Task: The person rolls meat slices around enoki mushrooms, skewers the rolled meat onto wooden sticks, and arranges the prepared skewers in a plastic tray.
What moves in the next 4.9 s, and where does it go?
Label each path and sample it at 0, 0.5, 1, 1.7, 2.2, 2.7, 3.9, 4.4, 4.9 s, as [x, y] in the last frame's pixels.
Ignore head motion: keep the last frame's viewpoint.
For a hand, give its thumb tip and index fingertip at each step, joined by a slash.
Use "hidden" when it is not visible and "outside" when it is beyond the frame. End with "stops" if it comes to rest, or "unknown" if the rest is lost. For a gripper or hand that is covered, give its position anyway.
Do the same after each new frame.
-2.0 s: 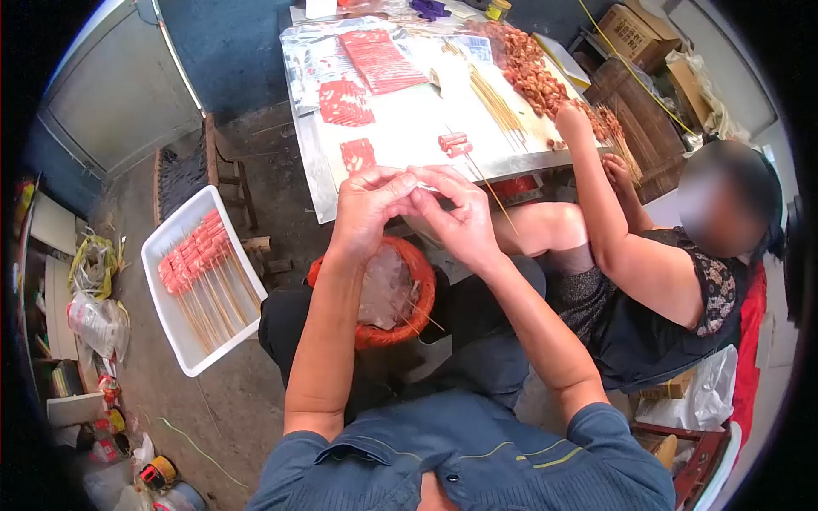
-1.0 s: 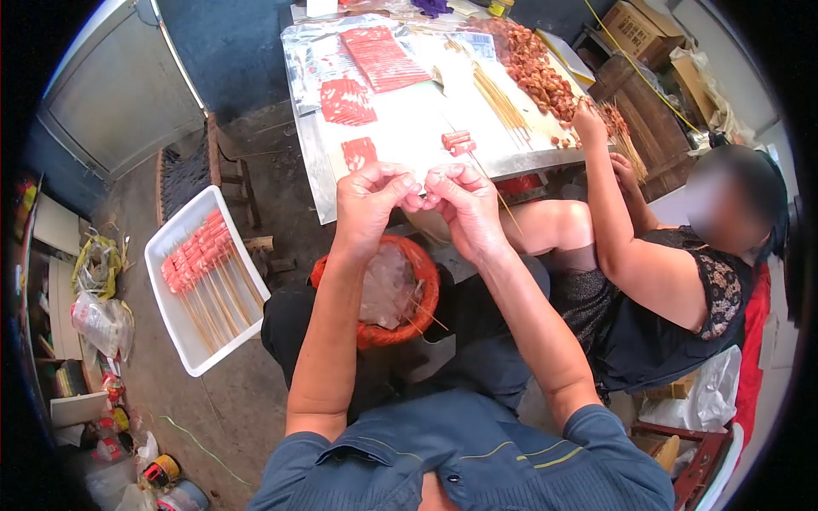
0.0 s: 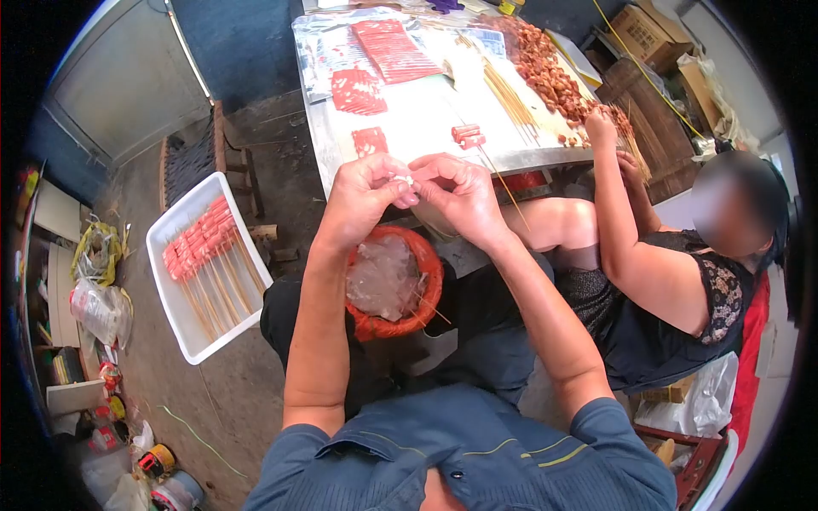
small bunch of enoki mushrooms: [406, 181] [388, 177] [378, 161] hidden hidden hidden hidden hidden hidden
left hand: [406, 181]/[410, 176] [388, 180]/[393, 170] [370, 158]/[374, 152] [375, 181]/[371, 178] [377, 186]/[376, 180] [372, 179]/[371, 180] [374, 173]/[372, 164] [375, 160]/[374, 154] [377, 165]/[372, 160]
right hand: [419, 182]/[420, 180] [401, 177]/[401, 177] [385, 155]/[383, 154] [395, 181]/[392, 177] [395, 196]/[392, 183] [392, 179]/[391, 168] [390, 168]/[388, 164] [384, 158]/[380, 151] [386, 159]/[381, 152]

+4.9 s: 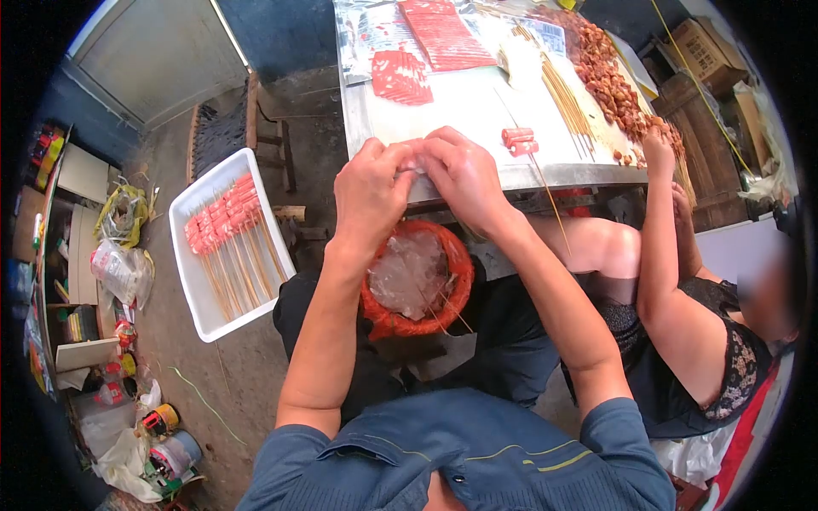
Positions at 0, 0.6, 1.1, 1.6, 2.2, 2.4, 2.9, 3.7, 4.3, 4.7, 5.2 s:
wooden skewer with meat rolls: [533, 160] [533, 160] [533, 160] [533, 160] [529, 167] [505, 203] [464, 230] [472, 234] [520, 185] [541, 166] [531, 154]
thin red meat slice: [410, 158] [409, 155] [411, 146] [433, 156] [424, 127] [414, 123] [401, 119] [442, 145] [504, 138] [521, 131] [523, 129]
left hand: [415, 166]/[410, 158] [405, 156]/[400, 154] [408, 145]/[410, 128] [428, 162]/[432, 149] [431, 132]/[426, 117] [419, 127]/[413, 116] [408, 125]/[398, 113] [445, 150]/[446, 144] [442, 142]/[447, 125] [405, 126]/[408, 112] [350, 119]/[348, 109]
right hand: [426, 159]/[421, 150] [420, 149]/[417, 146] [418, 149]/[414, 138] [467, 169]/[469, 155] [528, 162]/[530, 164] [506, 203]/[512, 208] [466, 235]/[473, 236] [472, 233]/[478, 236] [518, 181]/[518, 186] [545, 157]/[547, 163] [427, 94]/[432, 90]

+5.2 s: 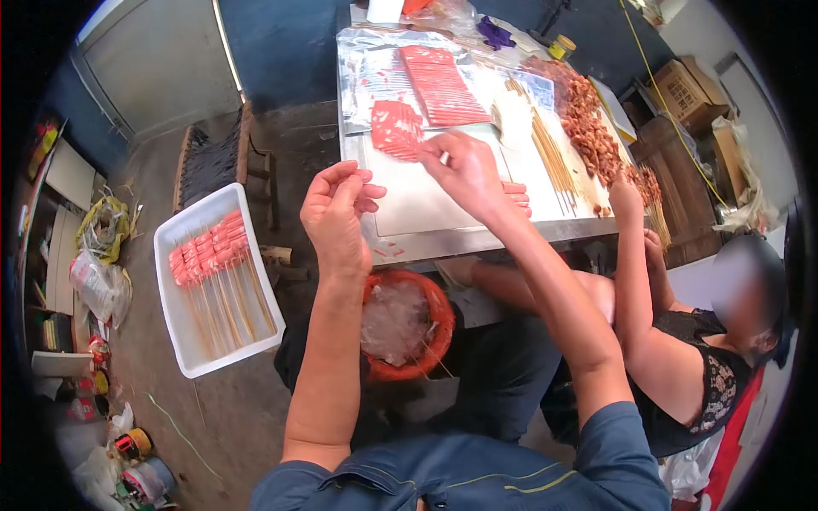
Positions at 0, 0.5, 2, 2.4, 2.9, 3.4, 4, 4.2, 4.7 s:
thin red meat slice: [397, 135] [383, 128] [425, 213] stops
small bunch of enoki mushrooms: hidden hidden hidden hidden hidden hidden [529, 118] [536, 118] [552, 119]
left hand: [353, 176]/[352, 165] [351, 178]/[351, 166] [353, 178]/[354, 166] [357, 179]/[358, 168] [366, 180]/[370, 169] stops
right hand: [427, 154]/[432, 150] [387, 144]/[393, 138] [451, 251]/[449, 241] [528, 143]/[529, 144] [523, 120]/[529, 126] [520, 122]/[529, 123] [530, 120]/[528, 124] [534, 122]/[529, 121] [551, 128]/[543, 124]

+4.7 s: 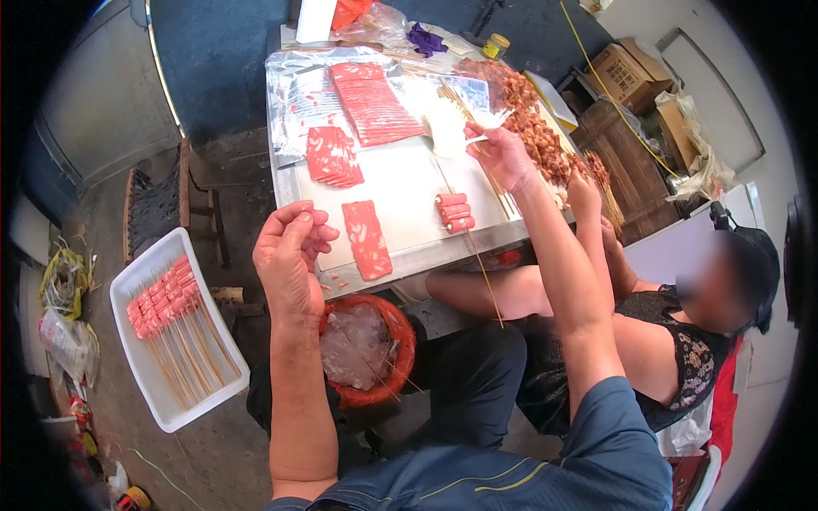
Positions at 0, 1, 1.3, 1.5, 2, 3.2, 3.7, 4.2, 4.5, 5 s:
small bunch of enoki mushrooms: [487, 123] [338, 214] [314, 219] [317, 224] hidden [412, 287] [419, 296] [407, 281] [414, 273] [407, 276]
left hand: [305, 216]/[307, 204] [379, 248]/[383, 242] [359, 231]/[366, 229] [365, 236]/[374, 232] [392, 277]/[393, 259] [412, 294]/[416, 289] [406, 295]/[400, 298] [395, 283]/[401, 271] [408, 275]/[411, 268] [412, 282]/[419, 272]
right hand: [486, 132]/[478, 128] [373, 248]/[372, 238] [374, 255]/[375, 234] [377, 253]/[379, 241] [449, 285]/[453, 282] [422, 291]/[428, 289] [420, 307]/[414, 290] [417, 296]/[415, 290] [423, 279]/[423, 279] [420, 281]/[421, 271]

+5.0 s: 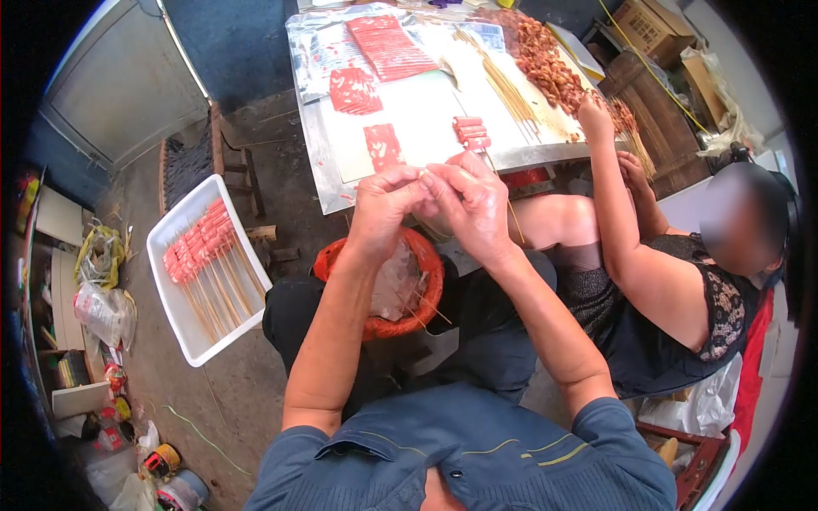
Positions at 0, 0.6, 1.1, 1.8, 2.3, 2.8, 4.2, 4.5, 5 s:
small bunch of enoki mushrooms: [421, 176] [419, 184] [421, 171] [425, 177] [410, 181] [405, 183] hidden hidden hidden
left hand: [426, 183]/[433, 175] [410, 171]/[416, 170] [398, 164]/[407, 160] [416, 180]/[424, 174] [410, 186]/[420, 174] [399, 175]/[402, 168] [386, 185]/[382, 179] [390, 182]/[386, 175] [384, 173]/[379, 165]
right hand: [432, 179]/[433, 170] [423, 186]/[422, 182] [424, 184]/[419, 174] [429, 182]/[430, 180] [425, 184]/[426, 184] [410, 175]/[414, 177] [402, 189]/[401, 182] [402, 181]/[399, 172] [399, 179]/[396, 168]

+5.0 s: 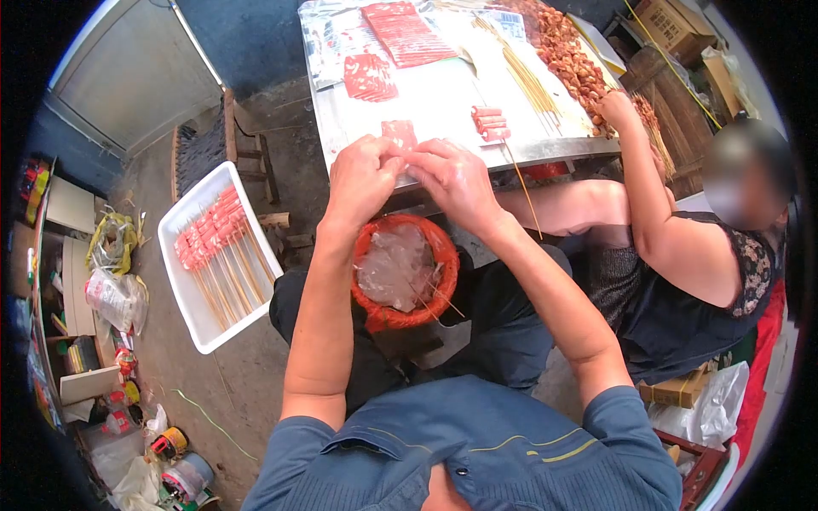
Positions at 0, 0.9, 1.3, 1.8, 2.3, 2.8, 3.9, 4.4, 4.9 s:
wooden skewer with meat rolls: [506, 144] [506, 144] [506, 144] [506, 144] [506, 144] [506, 144] [503, 147] [450, 212] [436, 217]
thin red meat slice: [487, 112] [487, 112] [487, 112] [487, 112] [487, 112] [487, 112] [487, 111] [426, 172] [414, 178]
thin red meat slice: [400, 139] [396, 132] [397, 131] [398, 146] [398, 150] [400, 134] [397, 123] [377, 117] [371, 117]
left hand: [399, 163]/[394, 155] [399, 153]/[396, 146] [397, 143]/[394, 135] [399, 158]/[395, 150] [397, 153]/[392, 151] [389, 133]/[388, 119] [401, 128]/[396, 117] [382, 118]/[374, 115] [376, 120]/[368, 113]
right hand: [414, 170]/[411, 159] [412, 149]/[409, 142] [408, 143]/[404, 132] [412, 148]/[409, 142] [410, 149]/[407, 142] [401, 141]/[397, 130] [498, 142]/[505, 143] [454, 209]/[465, 215] [441, 217]/[450, 221]

